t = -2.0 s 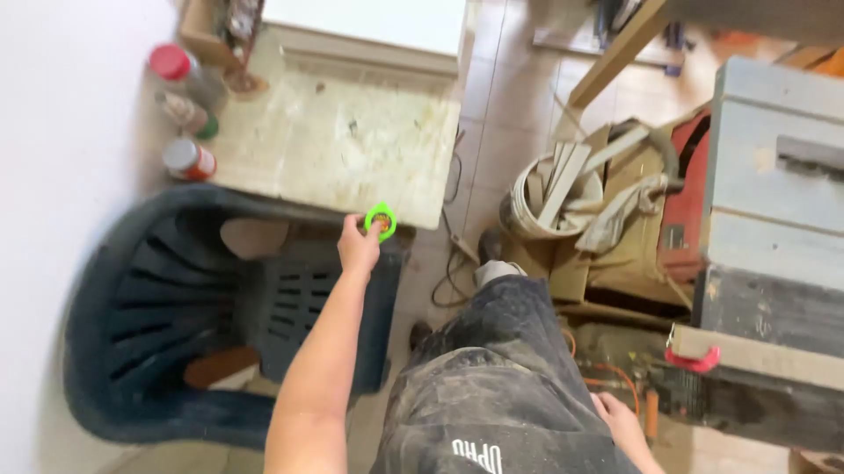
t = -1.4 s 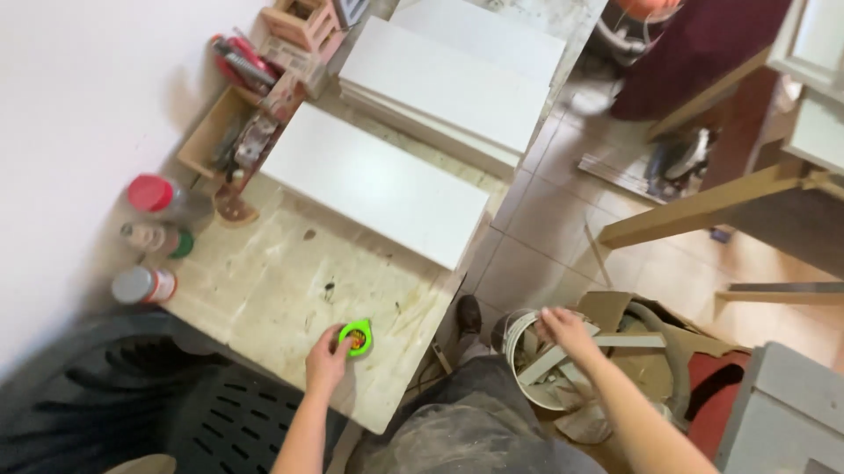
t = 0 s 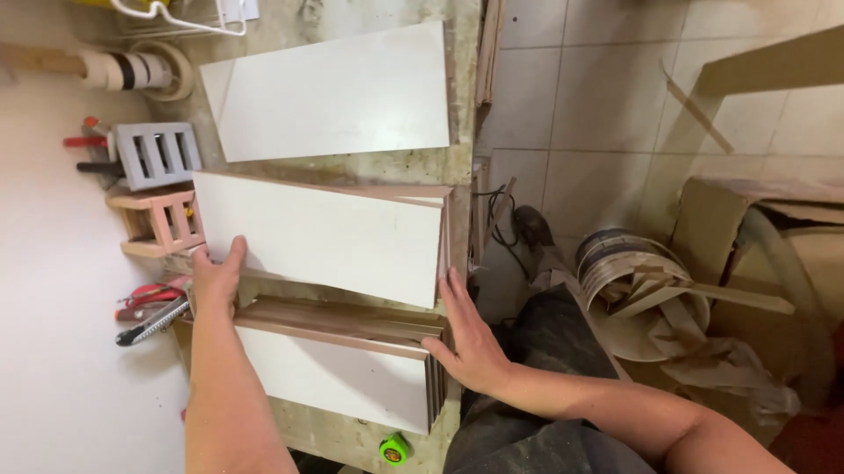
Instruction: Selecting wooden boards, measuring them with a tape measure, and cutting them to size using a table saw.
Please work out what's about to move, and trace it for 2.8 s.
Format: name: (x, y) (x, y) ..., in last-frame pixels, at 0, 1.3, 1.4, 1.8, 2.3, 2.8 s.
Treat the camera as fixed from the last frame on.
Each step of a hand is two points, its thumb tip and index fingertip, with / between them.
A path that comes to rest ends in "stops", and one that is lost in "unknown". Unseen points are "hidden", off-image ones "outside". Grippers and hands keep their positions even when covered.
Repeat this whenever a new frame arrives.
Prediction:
stack of white boards: (320, 238) (377, 241) (373, 235) (332, 139) (331, 108) (358, 110)
left hand: (242, 236)/(207, 244) (261, 230)/(258, 251) (246, 223)/(249, 240) (206, 127)/(207, 156) (204, 104)/(211, 132) (223, 118)/(246, 134)
right hand: (424, 339)/(442, 279) (469, 275)/(489, 216) (472, 275)/(488, 214) (432, 177)/(448, 119) (417, 149)/(457, 108) (450, 82)/(464, 84)

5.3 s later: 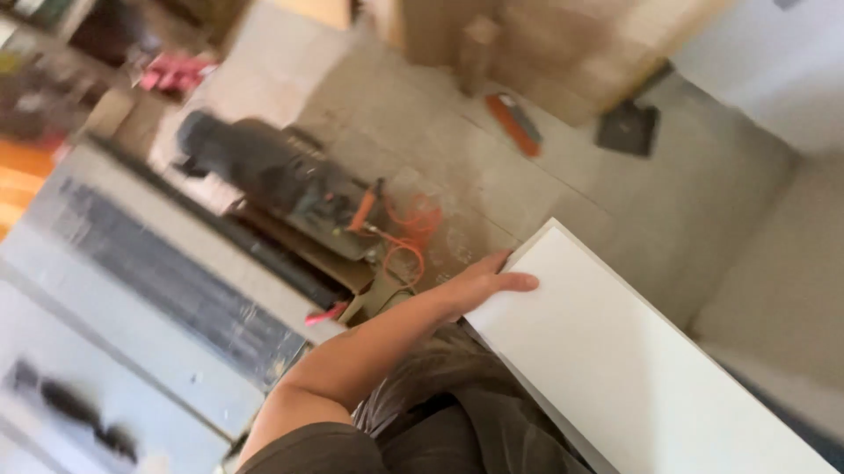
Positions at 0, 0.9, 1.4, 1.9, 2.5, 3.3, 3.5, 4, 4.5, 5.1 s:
stack of white boards: (633, 375) (583, 162) (495, 203) (457, 32) outside outside outside outside outside outside
left hand: (551, 284)/(533, 262) (457, 240)/(436, 236) (424, 317)/(404, 299) (373, 111)/(370, 122) (184, 21)/(208, 37) outside outside outside outside outside

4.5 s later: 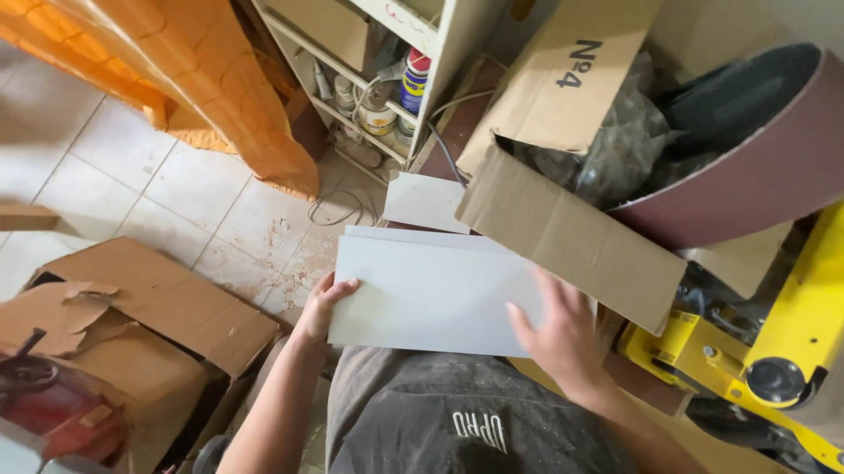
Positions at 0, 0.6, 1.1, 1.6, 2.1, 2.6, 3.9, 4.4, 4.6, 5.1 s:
stack of white boards: (455, 295) (455, 293) (445, 290) (436, 250) (471, 256) (459, 262) (471, 259) (462, 263) stops
red miter gauge with metal fence: hidden hidden hidden hidden hidden hidden (625, 272) (646, 306) (627, 318) (605, 355)
small white board offcut: (426, 203) (410, 206) (409, 199) (436, 160) (423, 161) (410, 161) hidden hidden hidden hidden
left hand: (358, 277)/(351, 265) (359, 275)/(349, 262) (361, 269)/(351, 259) (370, 201)/(366, 204) (399, 183)/(388, 190) (345, 193)/(344, 187) (450, 307)/(448, 261) (433, 294)/(446, 260) (436, 288)/(447, 255) (436, 286)/(446, 249)
right hand: (504, 299)/(528, 262) (412, 193)/(398, 167) (409, 210)/(406, 187) (441, 181)/(430, 161) (600, 334)/(606, 332) (593, 273)/(600, 269) (618, 309)/(630, 313) (659, 351)/(667, 353) (658, 359)/(671, 357) (660, 411)/(662, 405)

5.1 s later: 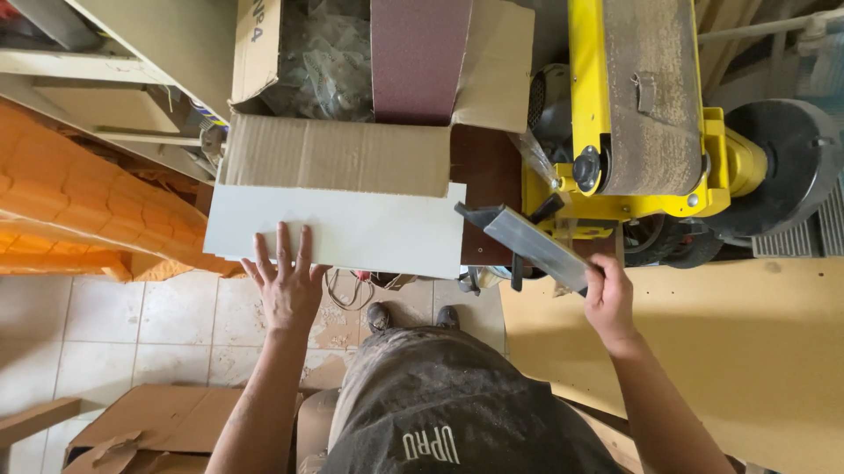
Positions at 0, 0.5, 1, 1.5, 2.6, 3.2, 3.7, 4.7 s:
stack of white boards: (335, 230) (332, 209) stops
red miter gauge with metal fence: (527, 246) (485, 302) (386, 362) (211, 404) outside outside outside outside
left hand: (325, 263)/(307, 226) (399, 305)/(380, 260) (358, 385)/(370, 385) (164, 446)/(187, 458) outside outside outside outside
right hand: (592, 266)/(592, 260) (552, 293)/(533, 285) (426, 309)/(414, 316) (226, 365)/(218, 362) outside outside outside outside

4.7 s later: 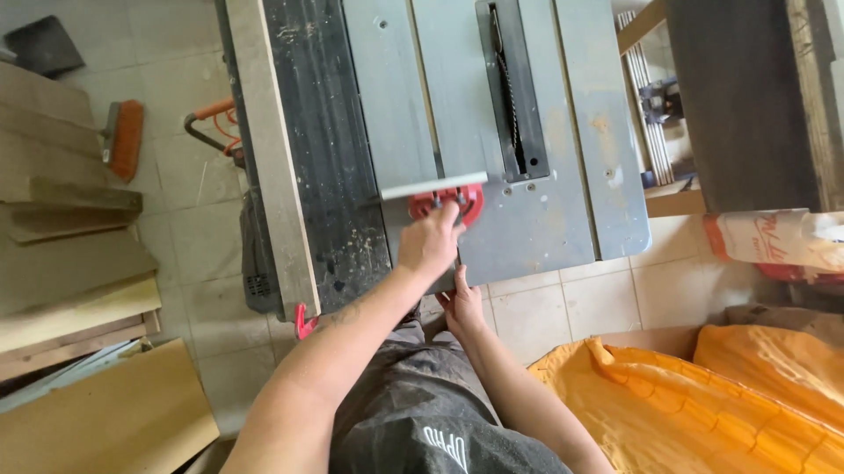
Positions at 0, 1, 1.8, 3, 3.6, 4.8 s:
red miter gauge with metal fence: (444, 200) (467, 273) (466, 281) stops
left hand: (465, 227)/(458, 216) (479, 297)/(480, 292) (440, 425)/(421, 409) (436, 438)/(430, 436) (435, 467)/(428, 465) outside
right hand: (462, 267)/(454, 274) (500, 318)/(506, 297) (444, 269)/(433, 261) (492, 299)/(487, 296) (506, 313)/(502, 310) outside

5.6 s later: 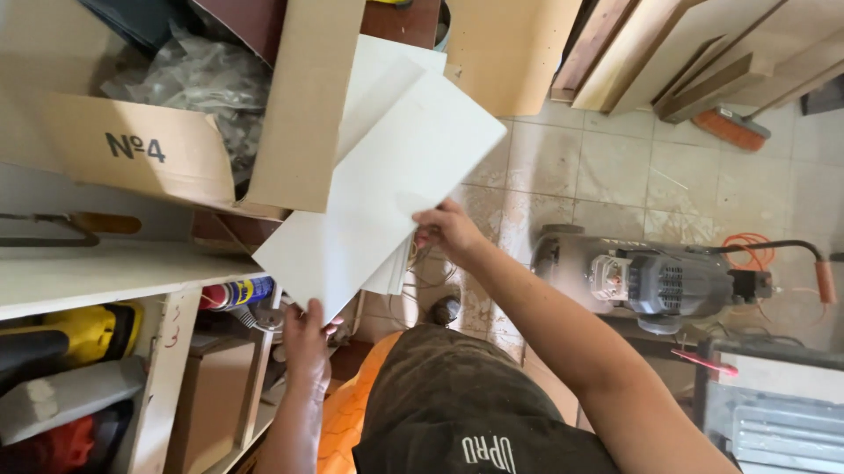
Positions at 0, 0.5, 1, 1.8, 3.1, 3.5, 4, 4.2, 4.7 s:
single white board: (380, 195) (475, 277) (658, 432) outside outside outside outside outside outside
left hand: (314, 305)/(308, 300) (351, 330)/(352, 305) (586, 342)/(579, 314) (781, 415)/(783, 408) outside outside outside outside outside
right hand: (415, 219)/(416, 208) (602, 329)/(605, 305) outside outside outside outside outside outside outside

